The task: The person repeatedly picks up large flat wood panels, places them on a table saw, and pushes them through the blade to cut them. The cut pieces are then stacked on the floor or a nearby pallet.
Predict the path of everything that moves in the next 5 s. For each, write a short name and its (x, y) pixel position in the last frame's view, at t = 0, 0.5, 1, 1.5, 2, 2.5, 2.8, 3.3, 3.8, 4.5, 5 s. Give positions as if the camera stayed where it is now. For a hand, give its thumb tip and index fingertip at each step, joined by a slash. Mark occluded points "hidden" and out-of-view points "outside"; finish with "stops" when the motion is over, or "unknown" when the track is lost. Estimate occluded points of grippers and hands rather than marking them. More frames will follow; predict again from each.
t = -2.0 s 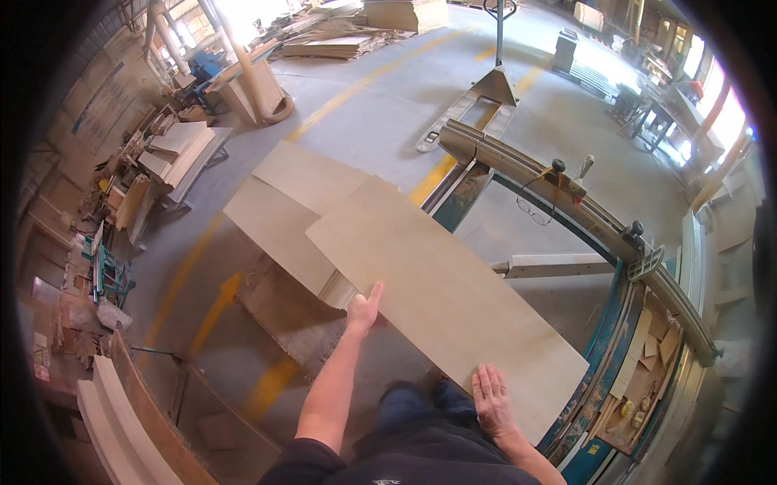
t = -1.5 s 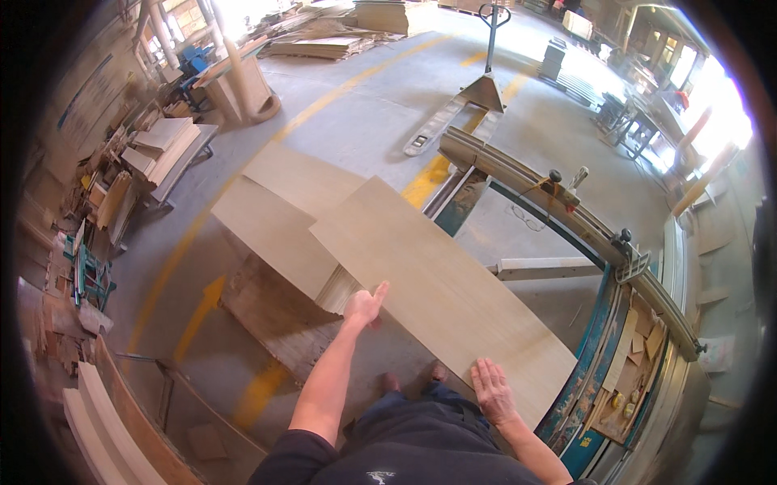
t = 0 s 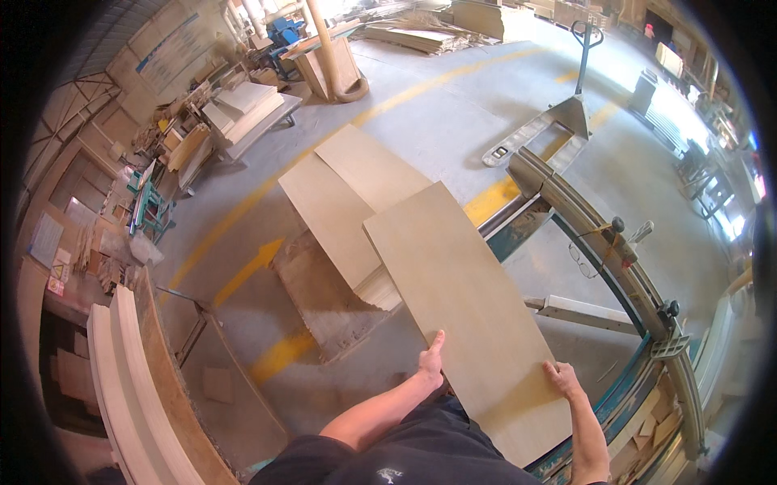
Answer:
short cut plywood panels: (461, 313) (454, 306) (353, 212) (326, 197) (325, 199) (328, 195) (330, 179) (338, 198) (336, 201) (312, 226) (312, 226)
teal sliding saw carriage with fence: (573, 297) (573, 297) (573, 297) (573, 297) (573, 297) (573, 297) (573, 297) (573, 297) (573, 297) (573, 297) (560, 318)
left hand: (442, 329)/(452, 339) (437, 323)/(446, 341) (367, 268)/(386, 277) (309, 222)/(321, 231) (302, 222)/(310, 232) (302, 228)/(296, 236) (311, 269)/(314, 278) (344, 281)/(356, 289) (345, 279)/(356, 286) (334, 307)/(342, 318) (366, 361)/(365, 362)
right hand: (544, 363)/(549, 373) (544, 363)/(557, 369) (473, 264)/(494, 271) (377, 211)/(395, 223) (366, 214)/(378, 226) (374, 219)/(384, 214) (391, 249)/(402, 241) (392, 257)/(403, 248) (393, 253)/(403, 244) (453, 320)/(466, 304) (517, 417)/(545, 411)

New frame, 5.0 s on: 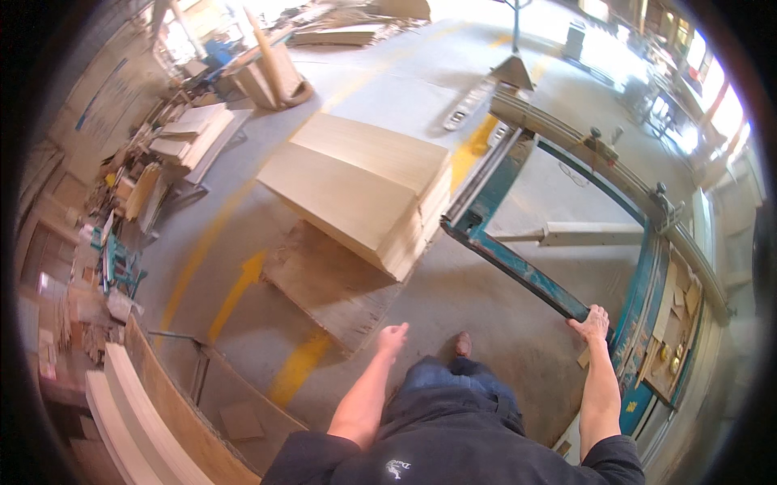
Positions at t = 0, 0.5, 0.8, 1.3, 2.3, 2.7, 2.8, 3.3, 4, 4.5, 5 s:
bunch of long plywood sheets: (146, 418) (146, 418) (146, 418) (146, 418) (146, 418) (146, 418) (146, 418) (146, 418) outside outside outside
teal sliding saw carriage with fence: (568, 230) (557, 229) (559, 238) (560, 268) stops
left hand: (406, 323)/(402, 328) (381, 423)/(374, 430) (390, 447)/(390, 453) outside/(424, 483) outside outside outside outside outside outside outside
right hand: (571, 324)/(591, 310) (574, 326)/(594, 301) (576, 343)/(589, 312) (559, 415)/(568, 403) (574, 443)/(567, 433) (573, 442)/(567, 437) (571, 446)/(567, 441) outside outside outside outside

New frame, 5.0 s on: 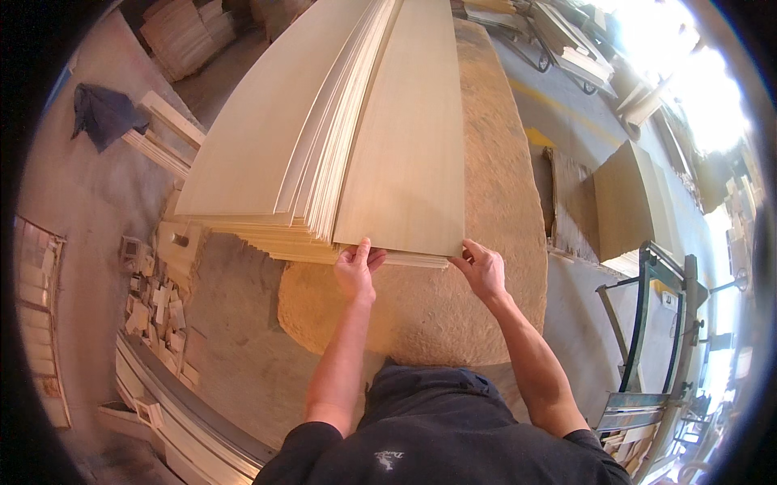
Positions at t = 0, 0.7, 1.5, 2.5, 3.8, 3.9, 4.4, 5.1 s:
bunch of long plywood sheets: (410, 131) (405, 137) (398, 132) (413, 117) (442, 145) (441, 144) (446, 142) (483, 148)
left hand: (365, 238)/(365, 245) (351, 241)/(350, 246) (340, 242)/(341, 246) (374, 244)/(367, 245) (395, 270)/(385, 273) (396, 270)/(387, 273) (406, 272)/(400, 275) (452, 286)/(470, 294)
right hand: (451, 259)/(461, 245) (444, 259)/(454, 245) (436, 257)/(438, 258) (464, 243)/(459, 244) (475, 328)/(497, 281) (474, 324)/(498, 277) (502, 275)/(496, 265) (553, 289)/(545, 286)

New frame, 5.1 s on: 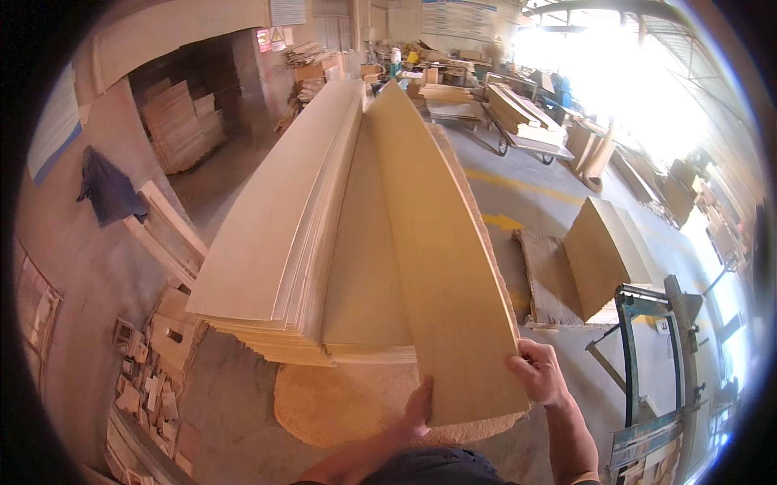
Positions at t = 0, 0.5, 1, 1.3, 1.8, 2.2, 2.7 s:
bunch of long plywood sheets: (443, 249) (416, 249) (438, 294) (439, 293) (407, 306) (408, 302) (408, 293)
left hand: (427, 375)/(447, 380) (429, 371)/(466, 374) (425, 369)/(464, 377) (423, 368)/(462, 378) (432, 381)/(452, 397) (430, 381)/(448, 391) (429, 385)/(442, 387)
right hand: (509, 359)/(504, 358) (460, 393)/(468, 357) (452, 450)/(474, 385) (447, 446)/(470, 389) (427, 449)/(440, 402) (425, 432)/(439, 394) (424, 437)/(441, 390)

